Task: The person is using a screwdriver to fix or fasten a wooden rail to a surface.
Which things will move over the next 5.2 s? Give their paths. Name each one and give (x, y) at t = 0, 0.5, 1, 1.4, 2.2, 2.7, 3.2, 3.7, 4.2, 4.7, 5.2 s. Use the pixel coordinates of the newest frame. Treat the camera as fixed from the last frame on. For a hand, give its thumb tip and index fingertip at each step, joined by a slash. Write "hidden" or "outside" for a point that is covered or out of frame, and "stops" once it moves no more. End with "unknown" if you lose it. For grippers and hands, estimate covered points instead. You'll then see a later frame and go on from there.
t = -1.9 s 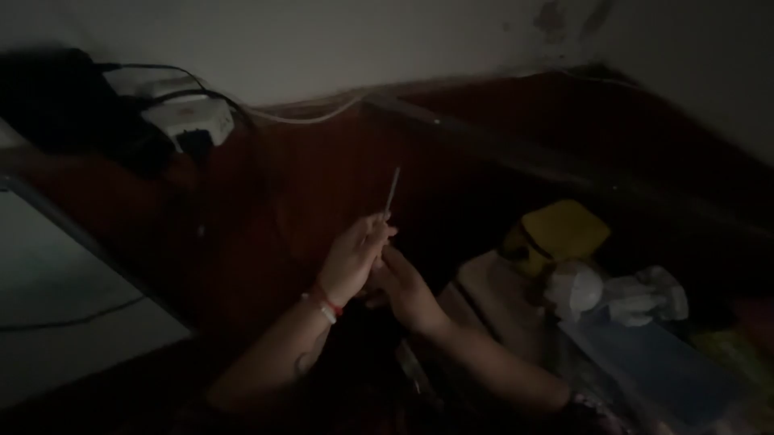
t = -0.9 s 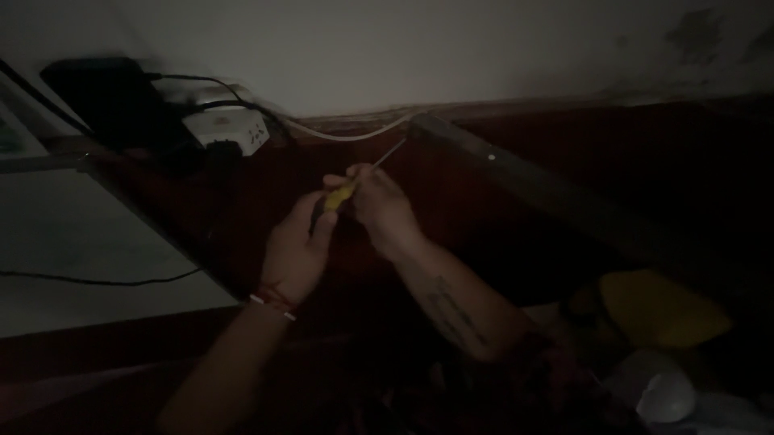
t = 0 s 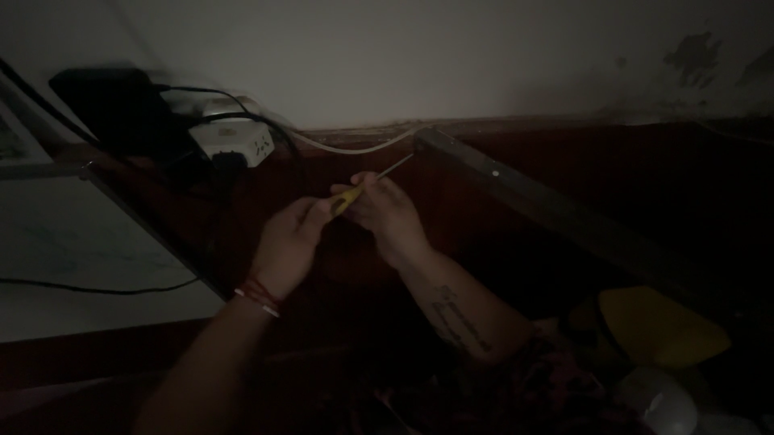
yellow-handled screwdriver: (358, 190) (352, 192) (363, 195) (367, 196) (371, 195) (367, 194) (359, 197) (361, 205) (361, 192) stops
left hand: (328, 200)/(332, 214) (324, 200)/(324, 222) (349, 228)/(341, 210) (355, 232)/(344, 207) (359, 226)/(344, 207) (329, 203)/(342, 234) (343, 228)/(329, 200) (323, 209)/(339, 246) (337, 209)/(322, 215) (345, 212)/(325, 192) (331, 208)/(319, 226)
right hand: (370, 171)/(354, 182) (363, 173)/(351, 183) (376, 175)/(360, 184) (382, 179)/(361, 186) (387, 179)/(367, 185) (378, 178)/(363, 190) (366, 184)/(354, 189) (364, 196)/(351, 196) (368, 184)/(353, 186) (368, 180)/(359, 186) (429, 163)/(400, 153)

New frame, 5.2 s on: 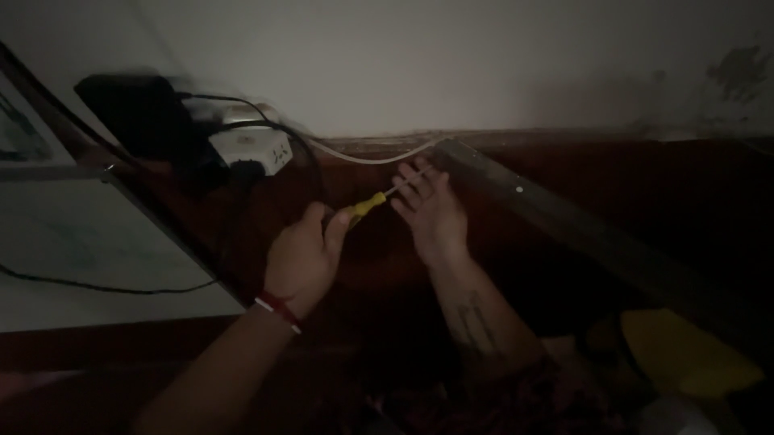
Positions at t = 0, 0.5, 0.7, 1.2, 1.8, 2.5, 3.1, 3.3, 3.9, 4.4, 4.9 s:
left hand: (345, 212)/(332, 229) (362, 233)/(346, 206) (359, 223)/(340, 206) (338, 198)/(344, 229) (350, 213)/(340, 185) (330, 187)/(319, 221) (345, 202)/(326, 202) (342, 205)/(334, 226) (376, 229)/(360, 221) (351, 201)/(338, 220) (369, 238)/(352, 217)

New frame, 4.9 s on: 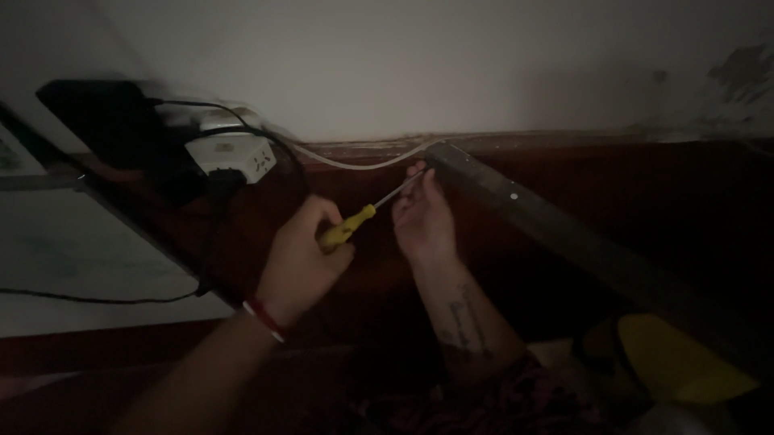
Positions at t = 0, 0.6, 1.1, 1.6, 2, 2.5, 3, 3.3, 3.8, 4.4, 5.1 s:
left hand: (358, 243)/(340, 221) (343, 220)/(335, 236) (361, 240)/(344, 218) (349, 237)/(352, 223) (346, 209)/(334, 218) (354, 235)/(337, 214) (357, 233)/(353, 216) (354, 205)/(344, 209) (346, 196)/(348, 212) (361, 213)/(346, 219) (358, 230)/(346, 211)
right hand: (433, 170)/(422, 164) (437, 173)/(424, 168) (434, 171)/(424, 168) (433, 169)/(421, 164) (431, 173)/(416, 165) (432, 166)/(419, 162) (433, 169)/(420, 163) (435, 169)/(420, 161) (418, 175)/(408, 168) (417, 168)/(403, 169) (403, 181)/(391, 179)

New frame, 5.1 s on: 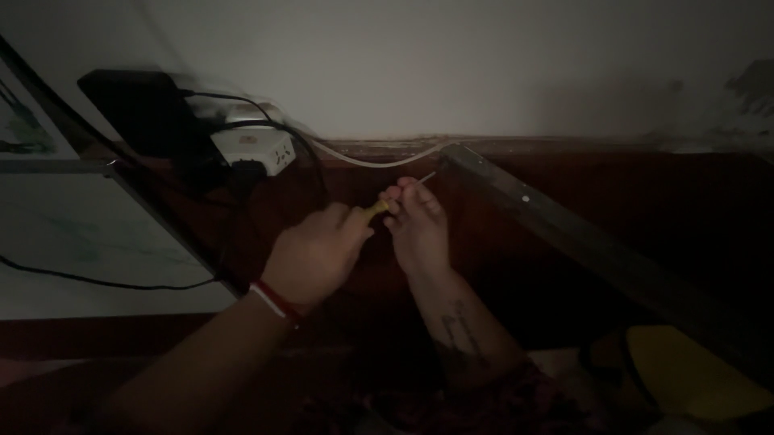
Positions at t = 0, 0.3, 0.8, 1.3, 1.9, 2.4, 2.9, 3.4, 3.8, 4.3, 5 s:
left hand: (367, 232)/(356, 213) (363, 209)/(348, 225) (376, 230)/(363, 205) (352, 194)/(350, 213) (379, 226)/(360, 230) (365, 205)/(361, 198) (376, 220)/(358, 223) (359, 208)/(361, 208) (373, 221)/(363, 213) (370, 201)/(347, 211) (373, 228)/(368, 214)
right hand: (412, 186)/(401, 184) (409, 188)/(396, 185) (410, 187)/(398, 186) (395, 191)/(383, 178) (416, 182)/(394, 180) (437, 152)/(422, 142) (443, 155)/(428, 149) (443, 156)/(429, 153) (446, 155)/(432, 155) (443, 166)/(425, 155) (440, 165)/(428, 159)

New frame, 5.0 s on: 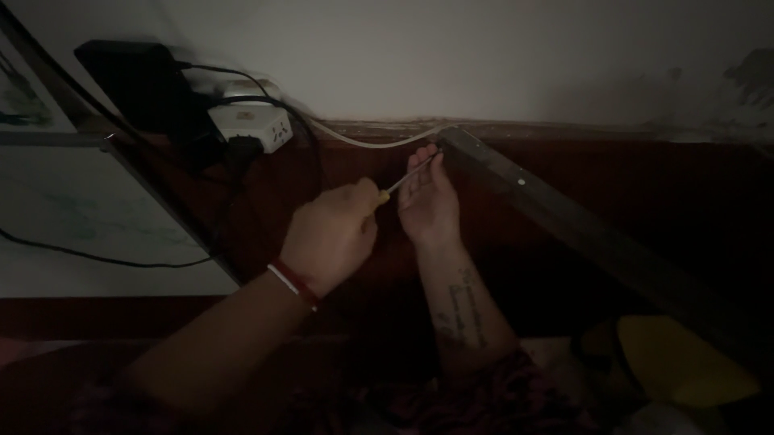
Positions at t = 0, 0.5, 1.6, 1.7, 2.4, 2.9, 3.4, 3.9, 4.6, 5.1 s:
left hand: (374, 218)/(368, 204) (368, 203)/(361, 213) (347, 190)/(351, 207) (348, 197)/(355, 215) (377, 211)/(359, 211) (365, 209)/(366, 211) (367, 235)/(373, 210) (347, 194)/(359, 203) (379, 204)/(368, 200) (369, 217)/(370, 220)

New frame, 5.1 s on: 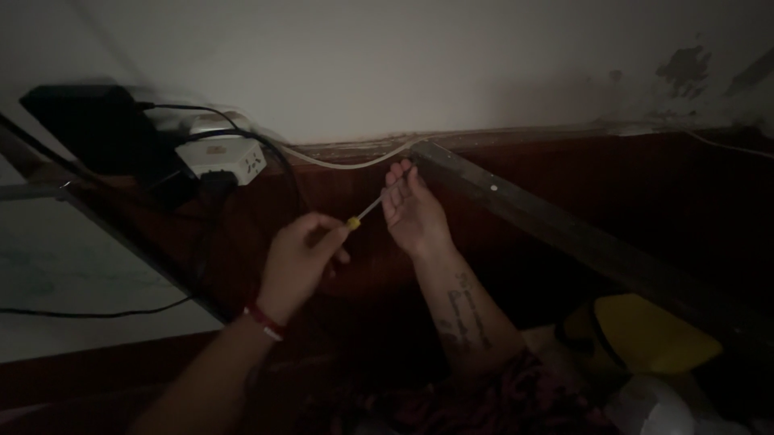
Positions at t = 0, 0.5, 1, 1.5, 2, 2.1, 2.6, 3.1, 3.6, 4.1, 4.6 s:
yellow-handled screwdriver: (353, 224) (322, 257) (312, 264) (303, 275) (301, 285) (301, 285) (301, 286) (304, 285) (308, 278) stops
left hand: (344, 230)/(345, 233) (310, 265)/(313, 263) (300, 273)/(304, 267) (291, 283)/(297, 279) (288, 291)/(293, 286) (288, 291)/(294, 287) (288, 292)/(294, 287) (291, 291)/(298, 288) (296, 285)/(302, 279) stops
right hand: (416, 168)/(405, 164) (414, 164)/(395, 161) (406, 158)/(394, 161) (398, 168)/(388, 163) (405, 169)/(390, 157) (406, 168)/(394, 160) (409, 163)/(396, 156) (410, 165)/(393, 157) (403, 161)/(393, 171) (391, 161)/(394, 174) (403, 163)/(397, 166)

